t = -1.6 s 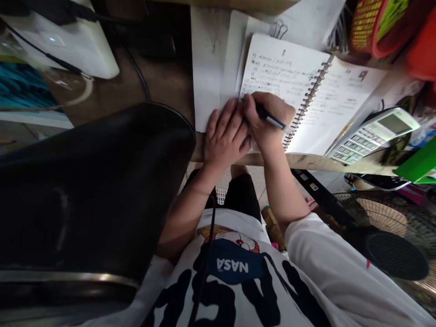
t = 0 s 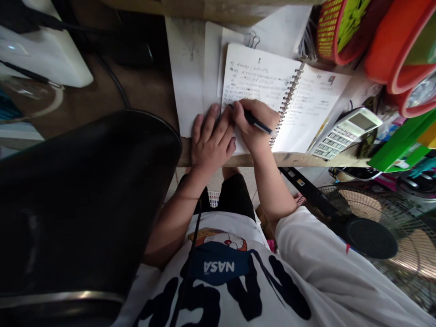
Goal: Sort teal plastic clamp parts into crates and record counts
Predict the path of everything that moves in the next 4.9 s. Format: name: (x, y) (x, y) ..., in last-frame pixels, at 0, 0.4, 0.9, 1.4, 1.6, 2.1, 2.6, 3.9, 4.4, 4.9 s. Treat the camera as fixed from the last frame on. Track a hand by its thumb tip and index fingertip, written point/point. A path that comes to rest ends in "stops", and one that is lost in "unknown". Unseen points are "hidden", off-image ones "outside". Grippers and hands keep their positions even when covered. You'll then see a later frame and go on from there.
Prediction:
black pen: (253, 120) (255, 118) (221, 109) (206, 105) (205, 108) (245, 118) (251, 121) (252, 121) (259, 122) (254, 119)
left hand: (233, 139)/(237, 115) (233, 139)/(235, 115) (229, 137)/(234, 104) (228, 136)/(228, 99) (229, 137)/(226, 101) (233, 139)/(233, 116) (232, 139)/(234, 117) stops
right hand: (234, 103)/(230, 108) (236, 101)/(232, 106) (235, 108)/(226, 91) (229, 107)/(216, 93) (232, 108)/(220, 97) (235, 101)/(229, 105) (237, 101)/(231, 109) (237, 102)/(232, 107) (242, 102)/(237, 107) (240, 101)/(234, 106)

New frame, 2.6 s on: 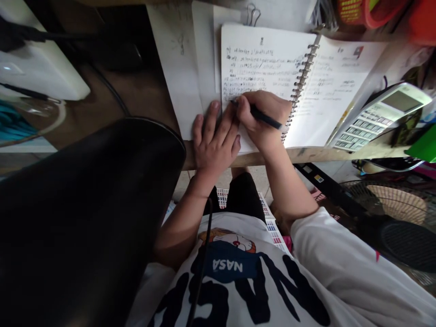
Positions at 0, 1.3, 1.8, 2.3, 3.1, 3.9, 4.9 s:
black pen: (258, 114) (259, 114) (267, 115) (261, 112) (300, 98) stops
left hand: (237, 138)/(238, 113) (238, 138)/(239, 112) (239, 138)/(241, 111) (237, 137)/(240, 111) (239, 137)/(235, 112) (239, 133)/(222, 105) (242, 133)/(225, 108)
right hand: (238, 95)/(234, 104) (238, 95)/(235, 102) (244, 95)/(240, 102) (241, 94)/(236, 101) (315, 120)/(311, 91) (280, 137)/(288, 119) (280, 137)/(289, 118)

